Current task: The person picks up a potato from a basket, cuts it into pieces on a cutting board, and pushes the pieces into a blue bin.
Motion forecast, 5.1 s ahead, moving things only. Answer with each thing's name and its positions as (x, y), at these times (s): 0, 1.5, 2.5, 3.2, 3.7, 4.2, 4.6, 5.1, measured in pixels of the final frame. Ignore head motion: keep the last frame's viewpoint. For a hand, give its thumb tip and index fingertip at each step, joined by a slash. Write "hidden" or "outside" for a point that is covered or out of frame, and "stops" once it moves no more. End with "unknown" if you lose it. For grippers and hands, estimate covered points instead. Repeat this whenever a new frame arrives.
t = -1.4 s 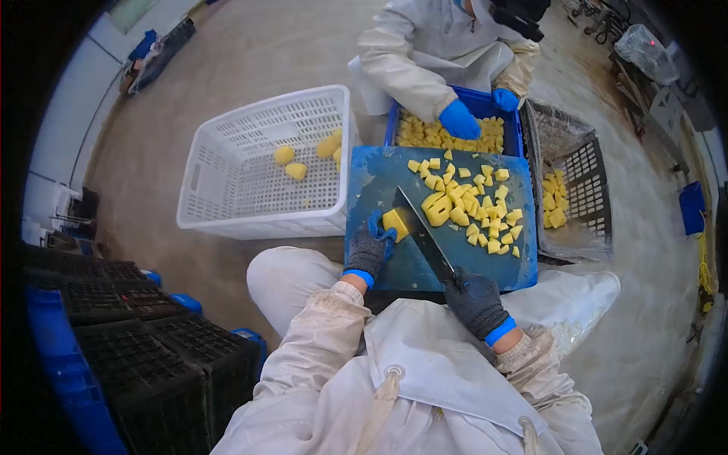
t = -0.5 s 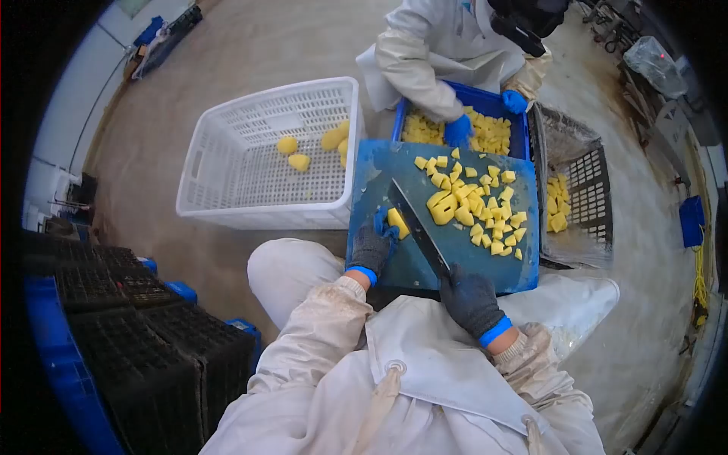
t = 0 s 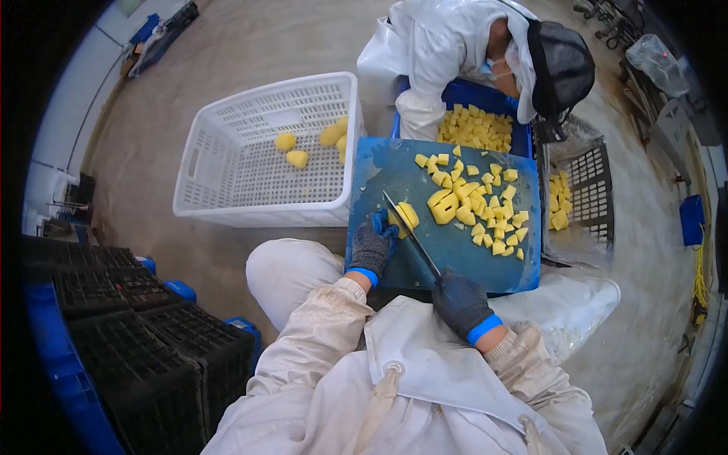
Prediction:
steel cleaver: (414, 237) (441, 243) (433, 244) (421, 232) (581, 241) (603, 232) (603, 228) (601, 225)
large peeled potato piece: (402, 218) (415, 220) (409, 223) (419, 219) (419, 187) stops
pile of diced potato: (481, 202) (481, 202) (481, 202) (481, 202) (481, 202) (475, 202) (472, 197) (458, 184)
left hand: (395, 228)/(383, 214) (410, 234)/(399, 211) (407, 233)/(400, 214) (408, 233)/(400, 212) (423, 204)/(413, 179) (530, 266)/(541, 249) (472, 249)/(489, 241) (520, 191)/(514, 176)
right hand: (436, 287)/(444, 277) (456, 293)/(462, 290) (446, 295)/(454, 294) (437, 282)/(442, 276) (566, 293)/(565, 287) (591, 258)/(590, 256) stops

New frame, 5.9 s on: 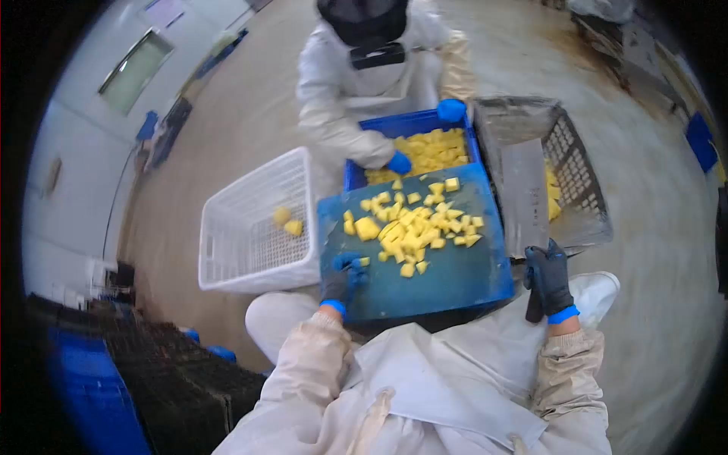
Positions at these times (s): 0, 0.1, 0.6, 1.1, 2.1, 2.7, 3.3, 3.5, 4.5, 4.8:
steel cleaver: (524, 200) (503, 209) (372, 286) (372, 287) (433, 268) (444, 264) (448, 259) stops
left hand: (358, 259)/(358, 257) (352, 270)/(352, 268) (350, 271)/(347, 268) (351, 270)/(348, 268) (366, 272)/(362, 260) (362, 272)/(362, 270) (370, 257)/(371, 246) (371, 241)/(369, 231) (369, 305)/(371, 298) (390, 288)/(387, 283)
right hand: (530, 248)/(529, 245) (512, 261)/(512, 258) (400, 322)/(407, 312) (399, 324)/(407, 317) (455, 312)/(458, 303) (462, 309)/(464, 301) (461, 306)/(465, 301) stops

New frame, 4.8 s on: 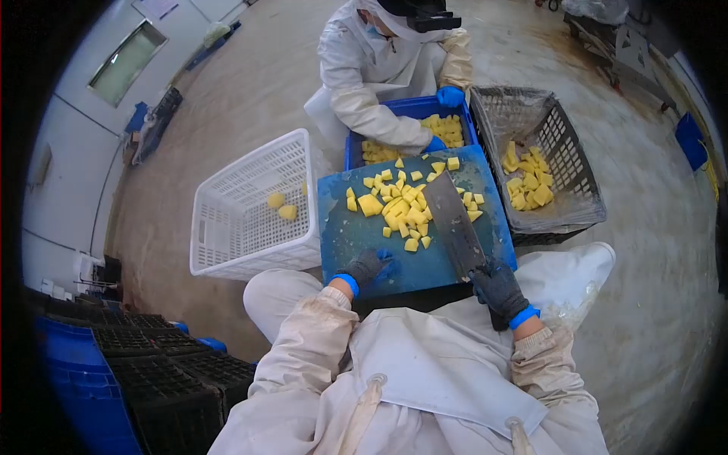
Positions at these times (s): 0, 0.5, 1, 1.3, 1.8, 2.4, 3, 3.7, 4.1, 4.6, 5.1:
steel cleaver: (455, 227) (454, 225) (453, 225) (496, 216) (542, 225) (537, 219) (519, 214) (523, 218) stops
left hand: (394, 264)/(390, 260) (410, 231)/(395, 230) (419, 241)/(416, 232) (416, 238)/(408, 231) (378, 250)/(368, 233) (367, 257)/(351, 239) stops
right hand: (471, 272)/(470, 271) (469, 271)/(469, 271) (469, 272)/(470, 267) (484, 254)/(483, 252) (526, 236)/(522, 238) (522, 235)/(519, 236) (510, 240)/(506, 243) (518, 239)/(515, 238) stops

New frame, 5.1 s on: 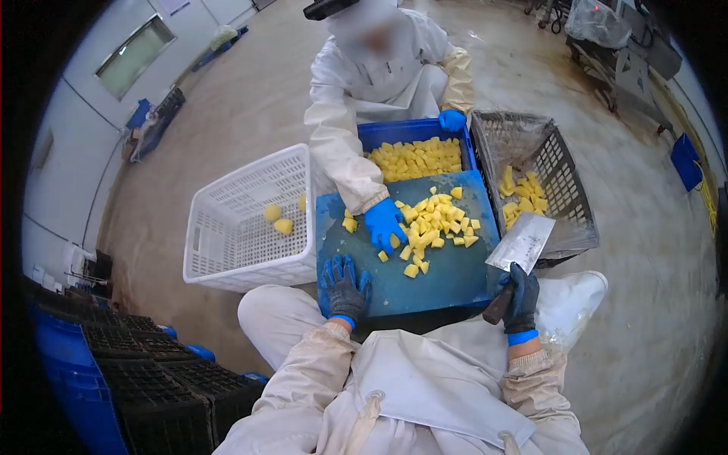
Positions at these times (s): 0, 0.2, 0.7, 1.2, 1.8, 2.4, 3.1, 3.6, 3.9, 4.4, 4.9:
steel cleaver: (520, 246) (521, 246) (523, 246) (549, 198) (555, 199) (564, 201) (566, 184) (532, 179) stops
yellow potato chunk: hidden hidden hidden hidden hidden hidden (507, 139) (526, 155) (532, 157) (533, 157) (533, 171)
left hand: (366, 278)/(346, 258) (367, 277)/(348, 256) (365, 275)/(348, 256) (426, 141)/(423, 137) (414, 169)/(407, 164) (416, 156)/(417, 153) (501, 125)/(510, 119) (533, 155)/(533, 139) (519, 140)/(529, 133) (522, 142)/(528, 134) (520, 156)/(529, 153)
right hand: (513, 266)/(513, 264) (514, 265)/(515, 261) (516, 267)/(516, 264) (551, 229)/(546, 229) (560, 220)/(556, 230) (564, 230)/(562, 227) (554, 243)/(557, 228) (548, 245)/(556, 221) stops

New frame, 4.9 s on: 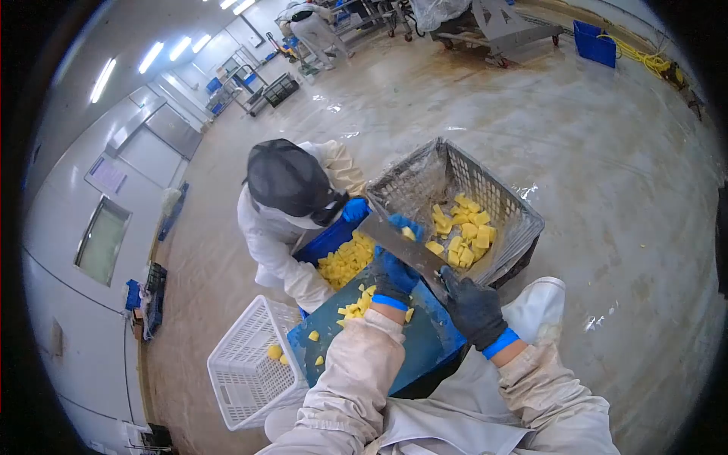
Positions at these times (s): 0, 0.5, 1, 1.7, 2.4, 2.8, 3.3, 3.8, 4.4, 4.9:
steel cleaver: (404, 247) (459, 220) (485, 231) (469, 237) (464, 240) (460, 243) (463, 247) (460, 250) stops
yellow potato chunk: (408, 233) (412, 246) (369, 291) (324, 337) (310, 336) stops
left hand: (386, 231)/(394, 220) (398, 244)/(400, 228) (366, 296)/(367, 282) (322, 335)/(313, 327) (336, 368)/(324, 360) (344, 364)/(337, 356) stops
right hand: (452, 297)/(446, 270) (459, 275)/(459, 266) (482, 263)/(484, 265) (473, 262)/(476, 264) (471, 264)/(474, 267) (467, 266)/(470, 269) stops

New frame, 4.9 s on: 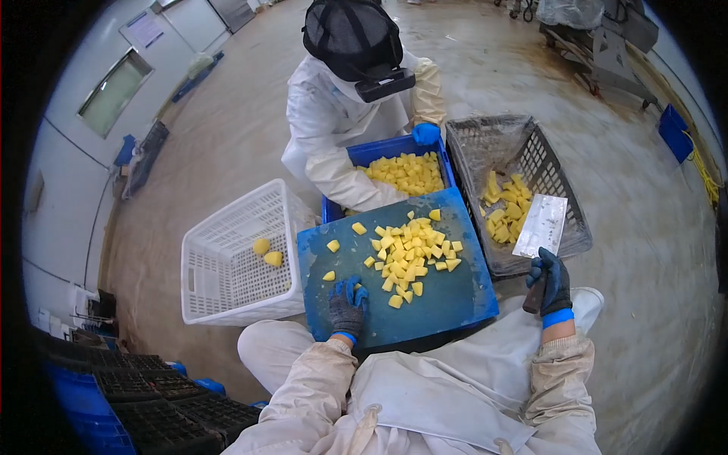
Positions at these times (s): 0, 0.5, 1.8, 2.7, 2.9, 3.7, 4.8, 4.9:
small potato wedge: hidden hidden hidden (368, 262) (366, 262) (348, 255) stops
left hand: (363, 292)/(357, 281) (362, 292)/(356, 281) (396, 284)/(392, 259) (359, 272)/(364, 251) (356, 271)/(359, 251) (348, 266)/(347, 253) (340, 289)/(323, 273) (340, 288)/(323, 273)

